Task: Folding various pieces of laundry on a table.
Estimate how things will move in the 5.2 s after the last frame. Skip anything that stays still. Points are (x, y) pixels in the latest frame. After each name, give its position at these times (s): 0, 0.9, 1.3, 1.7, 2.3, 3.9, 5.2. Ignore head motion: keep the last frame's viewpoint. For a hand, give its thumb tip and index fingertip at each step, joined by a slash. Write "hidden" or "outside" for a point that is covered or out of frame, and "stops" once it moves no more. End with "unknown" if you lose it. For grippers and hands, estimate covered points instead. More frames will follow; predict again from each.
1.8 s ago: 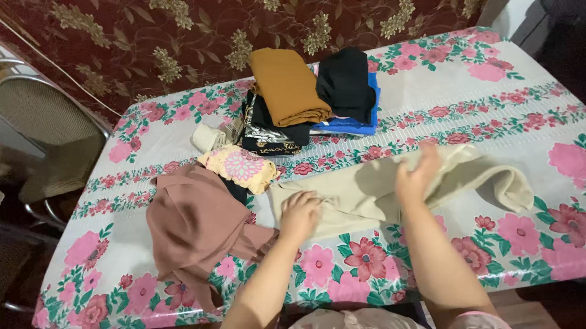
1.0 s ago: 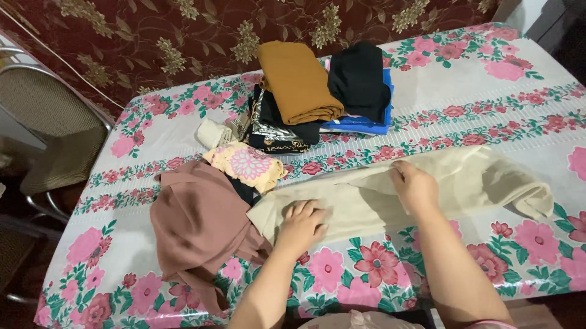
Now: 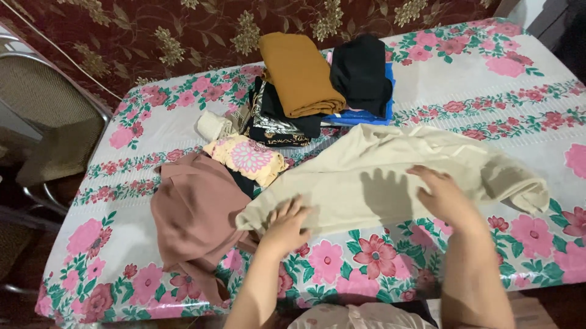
beige scarf: (389, 178) (393, 194) (396, 216) (407, 203) (391, 228) (393, 205) (421, 206)
left hand: (309, 234)/(311, 209) (251, 246)/(261, 232) (257, 251)/(252, 235) (256, 218)/(247, 206) (233, 260)/(240, 244) (220, 250)/(224, 237) (362, 242)/(366, 221)
right hand: (417, 191)/(408, 171) (530, 217)/(534, 211) unknown

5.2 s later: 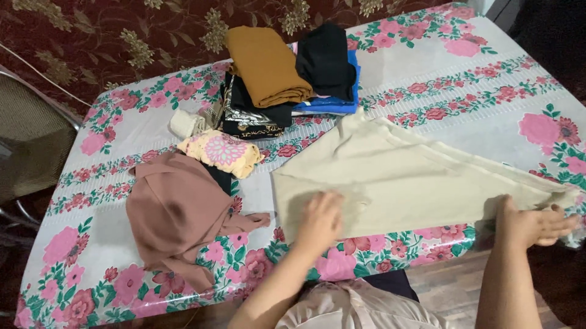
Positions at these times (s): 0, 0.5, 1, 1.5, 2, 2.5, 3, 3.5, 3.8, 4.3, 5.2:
beige scarf: (394, 181) (391, 182) (365, 177) (368, 179) (364, 181) (362, 206) (366, 193) (363, 196) (363, 193) (360, 194) (357, 191)
left hand: (340, 218)/(342, 198) (318, 221)/(313, 197) (317, 221)/(313, 197) (316, 223)/(313, 199) (302, 224)/(306, 210) (288, 287)/(295, 241) (274, 240)/(281, 230) (274, 203)/(269, 203) (275, 207)/(268, 200) (274, 229)/(279, 216) (268, 184)/(264, 177)
right hand: (512, 205)/(564, 213) (530, 190)/(542, 186) (325, 268)/(313, 260) (355, 209)/(357, 197) (409, 212)/(397, 193) (445, 267)/(435, 233) (455, 216)/(451, 204) (438, 185)/(447, 187) (461, 184)/(466, 187) (445, 221)/(437, 203) (445, 156)/(450, 150)

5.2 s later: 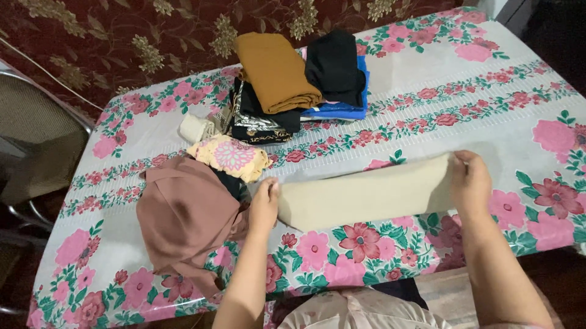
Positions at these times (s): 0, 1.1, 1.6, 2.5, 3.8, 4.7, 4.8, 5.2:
beige scarf: (366, 195) (364, 189) (364, 191) (361, 193) (367, 208) (355, 199) (354, 197) (338, 198)
left hand: (277, 187)/(273, 180) (312, 205)/(300, 179) (320, 219)/(322, 195) (321, 230)/(320, 199) (286, 203)/(291, 193) (283, 215)/(272, 208) (277, 210)/(272, 208) (266, 186)/(258, 172)
right hand: (456, 160)/(461, 154) (428, 182)/(440, 162) (546, 240)/(558, 226) (434, 292)/(429, 283) (445, 185)/(444, 181) (361, 224)/(360, 199) (368, 216)/(366, 194) (495, 210)/(507, 199)

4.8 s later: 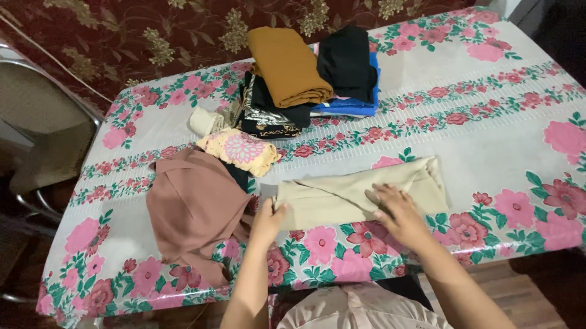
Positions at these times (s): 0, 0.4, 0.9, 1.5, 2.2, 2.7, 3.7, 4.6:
beige scarf: (362, 195) (348, 195) (374, 188) (364, 196) (326, 140) (295, 64) stops
dusty pink cloth: (197, 207) (197, 207) (197, 207) (197, 207) (197, 207) (197, 207) (172, 217) (197, 211)
black fabric piece: (238, 175) (238, 175) (238, 175) (238, 175) (238, 175) (238, 175) (238, 175) (260, 170)
left hand: (285, 205)/(279, 204) (275, 181)/(267, 166) (339, 188)/(330, 167) (335, 194)/(315, 178) (306, 142)/(287, 128) (311, 83)/(294, 89) (190, 183)/(189, 183) (219, 196)/(211, 194)
right hand: (376, 214)/(374, 192) (506, 211)/(519, 200) (480, 210)/(481, 203) (372, 238)/(374, 211) (402, 165)/(399, 155) (398, 169)/(391, 161) (393, 167)/(389, 162) (283, 191)/(287, 175)

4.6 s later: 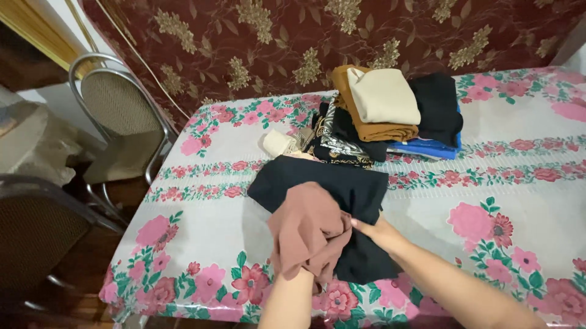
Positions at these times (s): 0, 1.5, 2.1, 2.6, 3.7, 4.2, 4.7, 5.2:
dusty pink cloth: (309, 228) (317, 208) (317, 208) (264, 224) (273, 168) stops
black fabric piece: (348, 196) (453, 212) (457, 208) (443, 209) (428, 216) (428, 211) (425, 211) (425, 205)
yellow cloth with pink pattern: hidden (317, 173) (266, 131) (296, 137) stops
left hand: (303, 216)/(293, 213) (333, 195)/(321, 167) (275, 168)/(262, 145) (244, 213)/(231, 193) outside (435, 235)/(434, 220) (420, 263)/(424, 247) (377, 266)/(386, 251)
right hand: (353, 222)/(354, 206) (451, 194)/(445, 196) (449, 193)/(439, 196) (448, 193)/(434, 193) (442, 198)/(436, 200) (445, 195)/(439, 197) (442, 211)/(436, 195) (440, 207)/(433, 190)

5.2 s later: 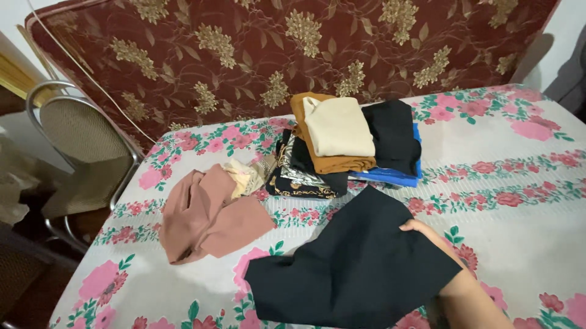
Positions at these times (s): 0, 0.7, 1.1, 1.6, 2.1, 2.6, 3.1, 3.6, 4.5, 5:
black fabric piece: (357, 265) (353, 264) (352, 263) (355, 261) (357, 262) (356, 262) (356, 262) (356, 261) (383, 213) (374, 229)
left hand: (332, 316)/(343, 295) (272, 307)/(298, 291) (299, 300)/(347, 283) (285, 213)/(325, 194) (278, 207)/(318, 194) (282, 210)/(322, 197) (324, 229)/(318, 219) (290, 204)/(326, 191) (282, 247)/(264, 230) (340, 229)/(328, 206)
right hand: (397, 242)/(388, 223) (401, 234)/(396, 226) (401, 227)/(397, 227) (402, 223)/(397, 226) (404, 240)/(400, 228) (403, 225)/(397, 227) (403, 225)/(397, 228) (404, 225)/(395, 224) (448, 230)/(466, 216) (394, 240)/(377, 218)

